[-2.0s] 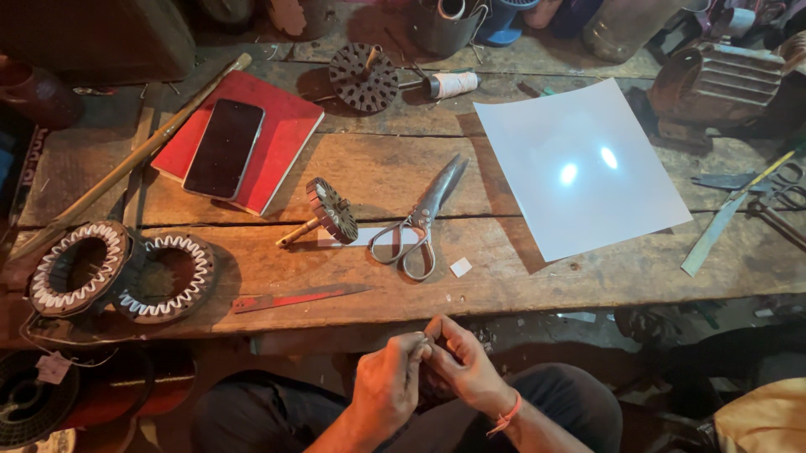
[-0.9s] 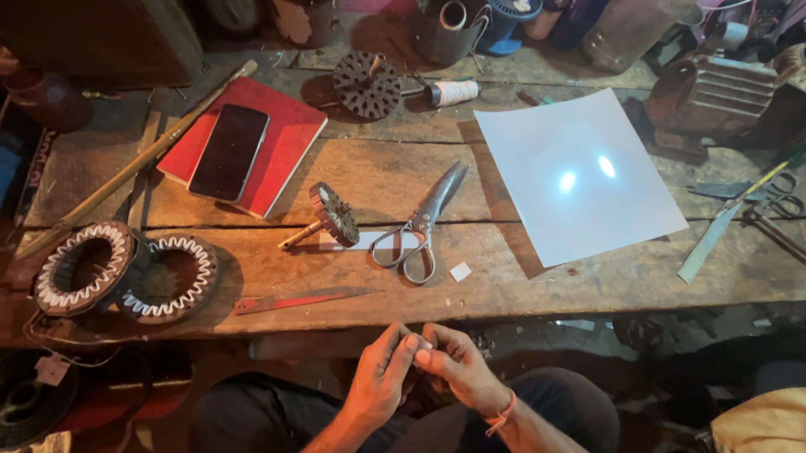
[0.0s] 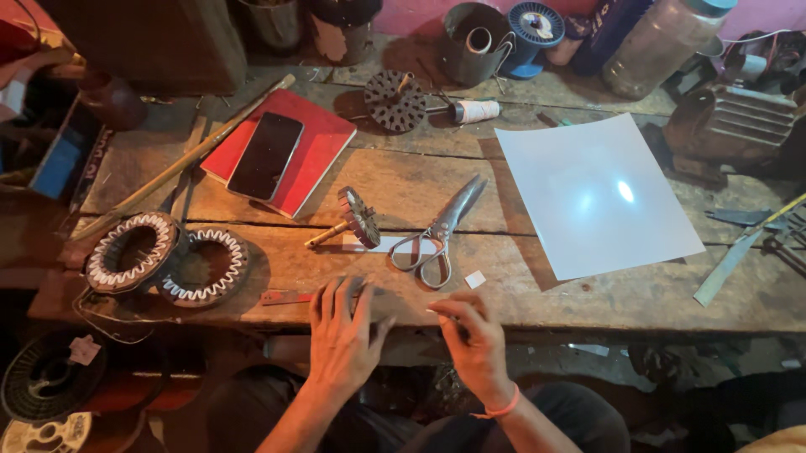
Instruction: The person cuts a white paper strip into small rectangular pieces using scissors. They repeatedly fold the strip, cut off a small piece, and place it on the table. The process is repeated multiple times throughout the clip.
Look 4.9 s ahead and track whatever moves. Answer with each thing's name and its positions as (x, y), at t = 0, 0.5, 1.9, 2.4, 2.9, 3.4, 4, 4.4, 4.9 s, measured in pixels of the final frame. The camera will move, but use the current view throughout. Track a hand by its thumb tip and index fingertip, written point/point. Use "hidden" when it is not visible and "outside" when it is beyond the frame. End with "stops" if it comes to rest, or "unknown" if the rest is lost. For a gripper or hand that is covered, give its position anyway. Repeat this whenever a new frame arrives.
red hacksaw blade: (306, 297) (381, 312) (331, 295) (326, 315) (331, 290) (324, 299) (386, 305) (323, 301) (326, 288)
small white paper piece: (433, 311) (404, 306) (408, 300) (402, 307) (405, 297) (403, 302) (401, 298) stops
left hand: (388, 319)/(371, 290) (372, 324)/(380, 316) (385, 320)/(402, 301) (379, 335)/(395, 316) (384, 316)/(398, 298) (374, 334)/(390, 316) (375, 334)/(388, 317) (384, 312)/(391, 302) (381, 306)/(391, 295)
right hand: (443, 318)/(437, 309) (411, 329)/(406, 310) (424, 325)/(411, 302) (419, 333)/(410, 312) (407, 336)/(412, 304) (418, 331)/(406, 300) (415, 333)/(403, 300) (412, 330)/(403, 307) (414, 332)/(398, 307)

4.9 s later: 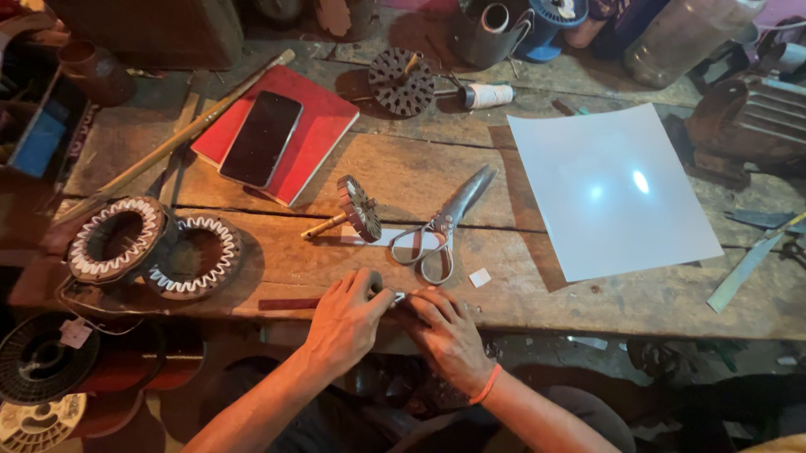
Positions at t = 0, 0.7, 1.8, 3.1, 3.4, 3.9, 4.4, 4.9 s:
red hacksaw blade: (314, 303) (312, 311) (276, 294) stops
small white paper piece: (398, 297) (393, 300) (425, 337) (346, 273) (336, 213) (337, 212) (338, 214) hidden
left hand: (377, 308)/(388, 298) (372, 327)/(389, 300) (409, 365)/(423, 352) (353, 280)/(340, 263) (332, 229)/(324, 216) (337, 218)/(328, 209) (334, 222)/(330, 214) (336, 221)/(333, 216)
right hand: (413, 336)/(395, 309) (411, 339)/(400, 304) (428, 329)/(419, 324) (375, 274)/(387, 247) (362, 239)/(373, 222) (358, 236)/(365, 220) stops

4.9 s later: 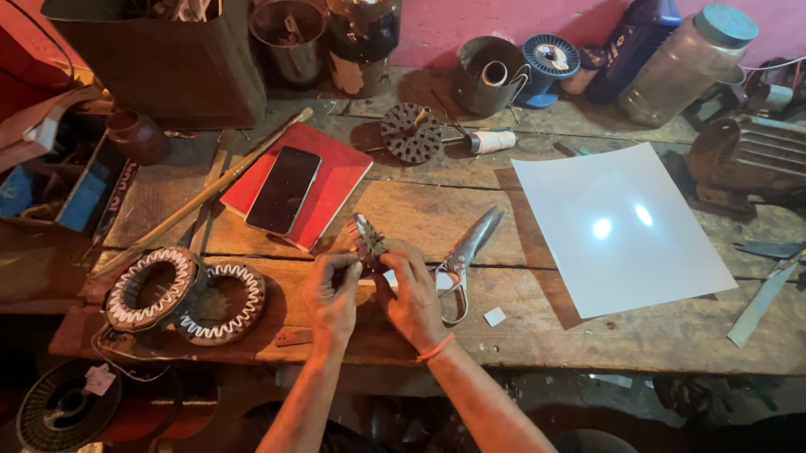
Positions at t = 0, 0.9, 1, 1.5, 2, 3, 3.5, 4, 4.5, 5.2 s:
large metal scissors: (455, 264) (455, 264) (455, 264) (455, 264) (455, 264) (455, 264) (455, 264) (455, 264) (468, 262) (503, 265)
white paper strip: (392, 279) (392, 279) (392, 279) (392, 279) (392, 279) (392, 279) (392, 279) (392, 279) (392, 279) (423, 282)
left hand: (356, 265)/(353, 260) (357, 263)/(352, 257) (358, 262)/(350, 254) (357, 263)/(348, 250) (352, 262)/(348, 255) (353, 257)/(353, 253) (361, 270)/(344, 249) (353, 271)/(341, 254) (462, 354)/(455, 312) (490, 330)/(468, 287)
right hand: (378, 278)/(384, 258) (377, 279)/(380, 259) (376, 278)/(381, 258) (374, 278)/(379, 258) (374, 277)/(378, 254) (371, 276)/(372, 248) (390, 275)/(385, 253) (492, 325)/(493, 306) (496, 377)/(498, 332) (524, 346)/(524, 338)

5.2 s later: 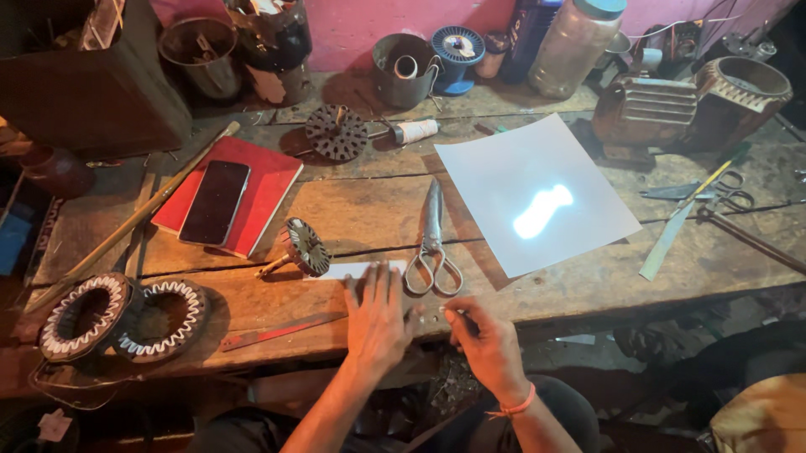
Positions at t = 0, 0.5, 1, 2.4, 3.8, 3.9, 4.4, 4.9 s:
white paper strip: (356, 271) (369, 337) (383, 304) (356, 360) (347, 366) (349, 363) (361, 343) (445, 265)
small white paper piece: (433, 308) (438, 311) hidden (408, 335) (403, 336) (404, 336) (425, 321) hidden
left hand: (421, 305)/(395, 268) (408, 358)/(415, 336) (409, 366)/(407, 350) (391, 334)/(392, 329) (392, 337)/(391, 333) (393, 335)/(391, 331) (413, 329)/(413, 317) (429, 344)/(442, 308)
right hand: (450, 313)/(450, 307) (450, 317)/(441, 314) (439, 319)/(434, 329) (415, 335)/(410, 335) (415, 336)/(407, 325) (413, 335)/(407, 330) (428, 330)/(438, 334) (493, 292)/(500, 297)

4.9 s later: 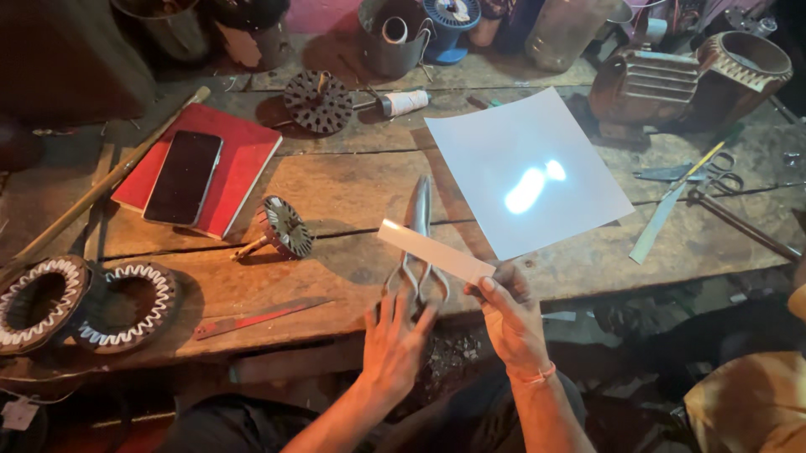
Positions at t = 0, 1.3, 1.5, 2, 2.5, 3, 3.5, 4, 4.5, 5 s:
large metal scissors: (417, 239) (420, 384) (421, 366) (416, 337) (414, 336) (414, 334) (387, 328) (377, 292) (384, 229) (377, 234)
white paper strip: (437, 253) (380, 268) (377, 281) (369, 287) (367, 291) (364, 291) (346, 289) stops
small white paper piece: hidden (438, 282) (434, 289) (426, 296) (423, 297) (423, 294) (421, 292) (426, 309) (434, 277) (433, 274)
small white paper piece: hidden hidden hidden hidden hidden hidden (420, 298) (424, 315) (436, 282) (423, 287)
left hand: (418, 335)/(433, 298) (430, 424)/(410, 363) (419, 416)/(404, 352) (407, 389)/(391, 324) (407, 391)/(390, 321) (406, 393)/(390, 321) (401, 365)/(382, 311) (409, 327)/(378, 272) (374, 269)/(377, 229) (410, 304)/(417, 276)
right hand: (488, 283)/(495, 288) (444, 290)/(450, 293) (437, 295)/(443, 298) (429, 303)/(438, 306) (428, 306)/(437, 307) (426, 302)/(428, 299) (425, 297)/(431, 301) (429, 310)/(439, 314) (438, 287)/(446, 294) (430, 281)/(443, 281)

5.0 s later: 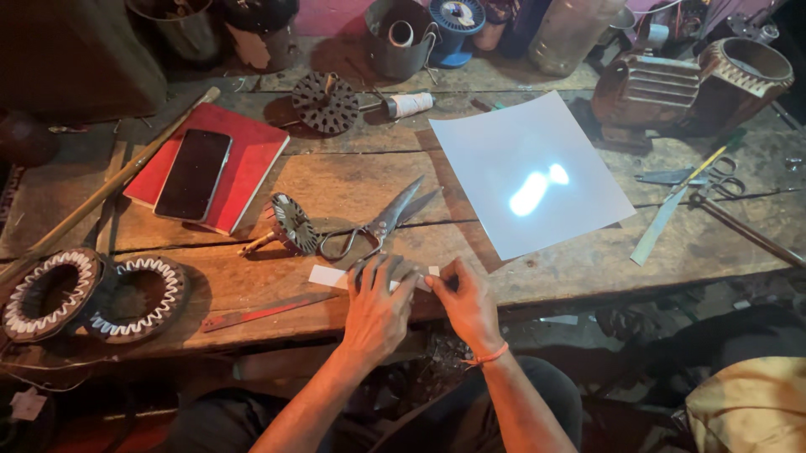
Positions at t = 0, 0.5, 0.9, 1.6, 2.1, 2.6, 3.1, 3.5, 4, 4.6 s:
small white paper piece: (433, 271) (417, 276) stops
small white paper piece: (423, 283) (428, 282) (389, 323) (383, 336) (388, 336) (388, 336) (376, 336) (383, 337) (384, 341) (380, 334)
left hand: (410, 299)/(417, 272) (406, 304)/(399, 279) (382, 322)/(381, 317) (373, 341)/(371, 337) (376, 344)/(376, 336) (376, 342)/(375, 333) (370, 335)/(367, 331) (370, 325)/(376, 337) (373, 337)/(378, 352) (371, 339)/(376, 344)
right hand: (430, 277)/(443, 278) (436, 290)/(433, 292) (398, 323)/(398, 317) (390, 343)/(390, 343) (390, 343)/(394, 347) (385, 342)/(392, 347) (381, 351)/(382, 350) (390, 340)/(390, 345) (389, 346)/(394, 355) (388, 350)/(381, 341)

